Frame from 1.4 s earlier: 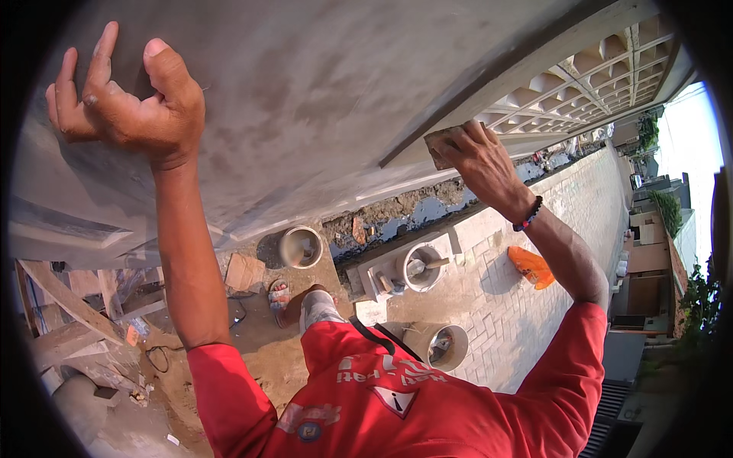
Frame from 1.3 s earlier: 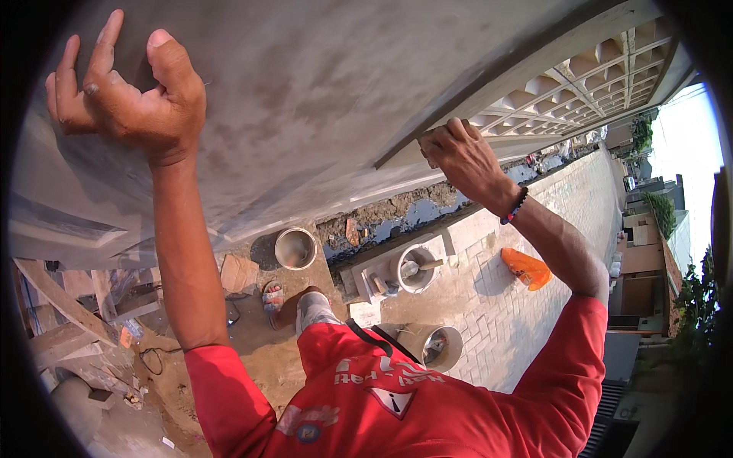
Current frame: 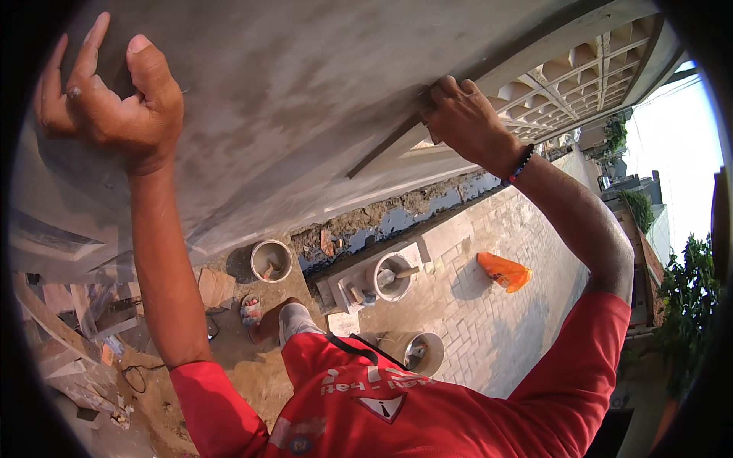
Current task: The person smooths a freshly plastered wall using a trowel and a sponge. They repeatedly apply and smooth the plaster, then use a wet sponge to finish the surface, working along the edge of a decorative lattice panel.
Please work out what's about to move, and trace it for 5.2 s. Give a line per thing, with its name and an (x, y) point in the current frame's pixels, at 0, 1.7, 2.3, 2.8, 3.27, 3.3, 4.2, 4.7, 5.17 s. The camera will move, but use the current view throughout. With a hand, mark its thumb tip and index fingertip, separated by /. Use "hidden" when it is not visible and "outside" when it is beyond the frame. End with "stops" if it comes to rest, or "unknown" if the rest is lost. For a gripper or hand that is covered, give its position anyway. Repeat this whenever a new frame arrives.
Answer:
small wooden plastering float: (433, 112) (648, 56) (467, 100) (410, 133) (431, 141) (438, 133) (387, 171) (346, 201) (289, 291)
left hand: (141, 32)/(113, 26) (146, 39)/(120, 26) (130, 46)/(94, 41) unknown
right hand: (438, 123)/(436, 114) (650, 61)/(649, 33) (461, 108)/(481, 98) (404, 145)/(424, 136) (421, 145)/(439, 139) (429, 138)/(448, 131) (383, 172)/(394, 166) (346, 206)/(357, 197) (291, 289)/(292, 281)

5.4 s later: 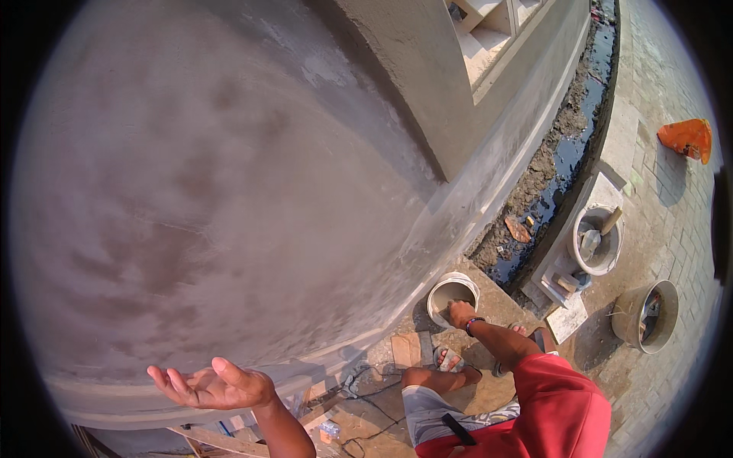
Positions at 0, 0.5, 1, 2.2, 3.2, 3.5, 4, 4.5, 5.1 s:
small wooden plastering float: (451, 310) (463, 274) (488, 149) (467, 118) (410, 25) (466, 24) (486, 18) outside (446, 7)
left hand: (212, 360)/(166, 367) (322, 311)/(299, 314) (319, 308)/(301, 309) (327, 309)/(311, 304) (338, 306)/(323, 297) (344, 307)/(329, 297) (346, 304)/(330, 295) (344, 306)/(330, 298) (339, 312)/(322, 305)
right hand: (450, 313)/(451, 307) (453, 297)/(453, 294) (491, 163)/(520, 112) (474, 120)/(480, 81) (422, 40)/outside (473, 41)/outside (482, 32)/outside outside (442, 19)/outside

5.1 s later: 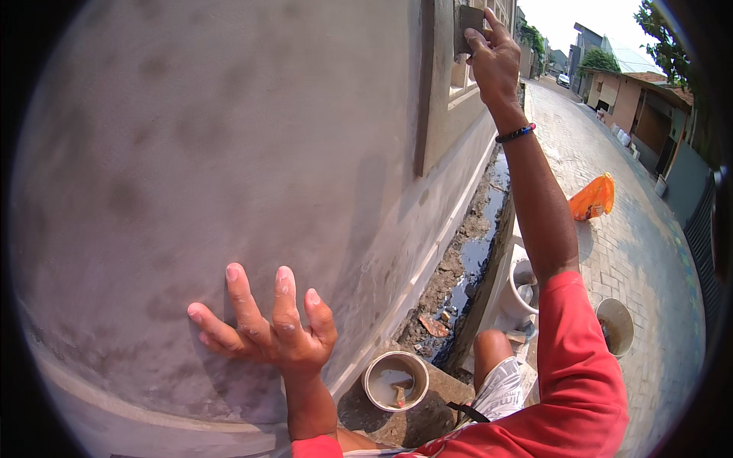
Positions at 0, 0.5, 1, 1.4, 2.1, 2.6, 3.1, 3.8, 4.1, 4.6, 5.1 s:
small wooden plastering float: (467, 30) (477, 82) (460, 151) (438, 135) (433, 149) (437, 113) (440, 73) (492, 77) outside (449, 45) outside
left hand: (303, 296)/(280, 271) (302, 297)/(280, 271) (302, 297)/(281, 270) (300, 295)/(279, 269) (300, 289)/(276, 265) (300, 285)/(273, 262) (301, 285)/(276, 261) (317, 285)/(292, 261) (320, 283)/(299, 262) (326, 288)/(302, 264) (327, 285)/(307, 261)
right hand: (466, 32)/(484, 9) (478, 87)/(495, 66) (463, 155)/(476, 128) (437, 142)/(455, 112) (436, 156)/(450, 127) (437, 121)/(456, 96) (438, 79)/(458, 54) (505, 89)/(510, 59) outside (468, 54)/(441, 30) outside

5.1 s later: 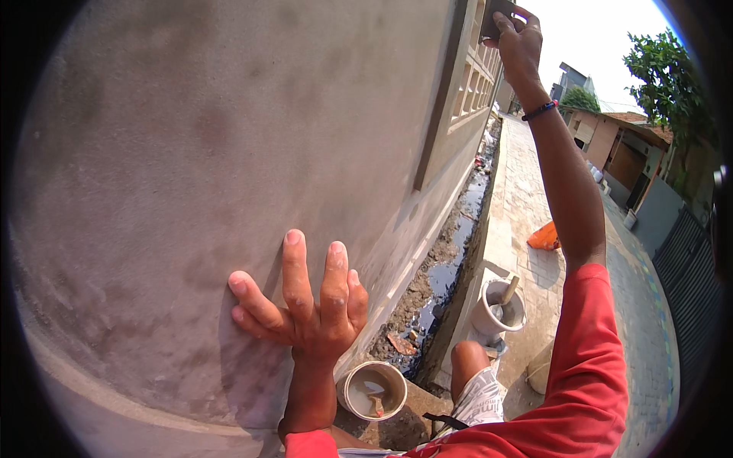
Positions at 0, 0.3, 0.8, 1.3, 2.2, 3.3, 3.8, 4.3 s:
small wooden plastering float: (495, 19) (468, 73) (464, 77) (484, 28) (470, 36) (479, 33) (468, 50) (458, 72)
left hand: (348, 274)/(332, 249) (349, 272)/(335, 246) (347, 272)/(330, 248) (345, 272)/(330, 246) (349, 272)/(335, 247) (346, 272)/(328, 248) (320, 267)/(306, 244) (418, 96)/(418, 30)
right hand: (497, 14)/(508, 8) (464, 73)/(477, 66) (459, 76)/(473, 69) (501, 34)/(498, 13) (486, 48)/(473, 28) (474, 33)/(488, 21) (470, 46)/(477, 34) (458, 77)/(463, 64)

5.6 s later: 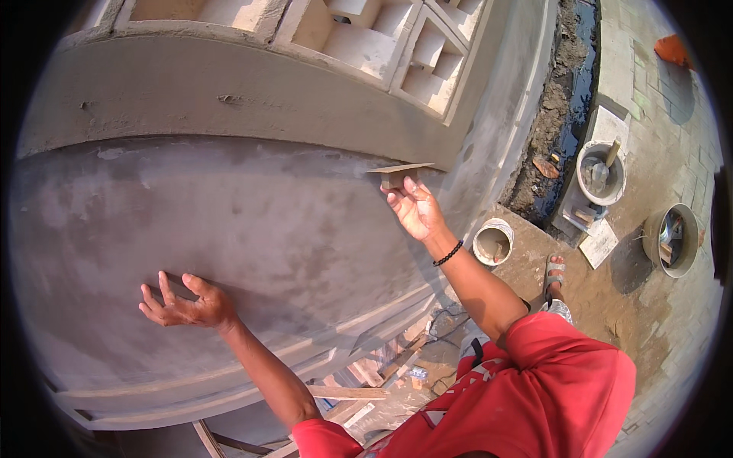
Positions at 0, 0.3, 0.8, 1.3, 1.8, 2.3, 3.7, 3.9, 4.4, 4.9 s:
small wooden plastering float: (399, 173) (379, 166) (327, 195) (372, 197) (389, 193) (439, 176) (420, 108) (411, 119) (498, 198) (478, 228)
left hand: (180, 278)/(161, 272) (178, 280)/(159, 276) (182, 283)/(162, 278) (183, 279)/(163, 273) (185, 277)/(164, 271) (188, 274)/(169, 266) (182, 275)/(167, 268) (179, 273)/(165, 266) (216, 269)/(197, 262) (476, 264)/(465, 243)
right hand: (408, 179)/(400, 172) (385, 172)/(377, 162) (341, 204)/(337, 171) (383, 208)/(375, 182) (401, 204)/(389, 181) (446, 189)/(437, 167) (422, 120)/(424, 96) (416, 128)/(416, 107) (505, 196)/(501, 182) (488, 229)/(476, 230)

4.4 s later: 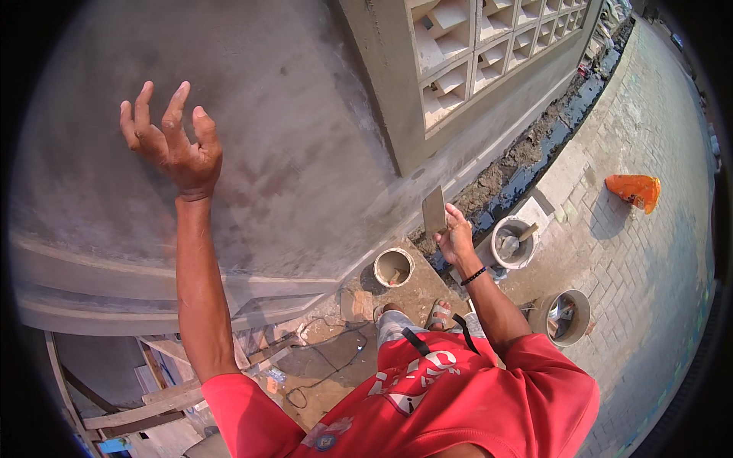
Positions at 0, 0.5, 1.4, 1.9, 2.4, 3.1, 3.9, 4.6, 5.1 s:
small wooden plastering float: (435, 213) (422, 221) (366, 139) (372, 128) (339, 88) (365, 112) (379, 125) (406, 164) (404, 77)
left hand: (204, 111)/(202, 85) (408, 252)/(407, 229) (367, 144)/(359, 133) (372, 127)/(363, 118) (341, 88)/(330, 77) (365, 110)/(355, 99) (362, 130)/(356, 102) (342, 197)/(332, 174) (191, 223)/(177, 205)
right hand: (444, 212)/(443, 202) (430, 225)/(420, 222) (429, 229)/(426, 224) (456, 238)/(454, 235) (457, 238)/(456, 234) (462, 244)/(460, 240) (436, 236)/(431, 231) (416, 167)/(417, 139) (406, 90)/(420, 58)

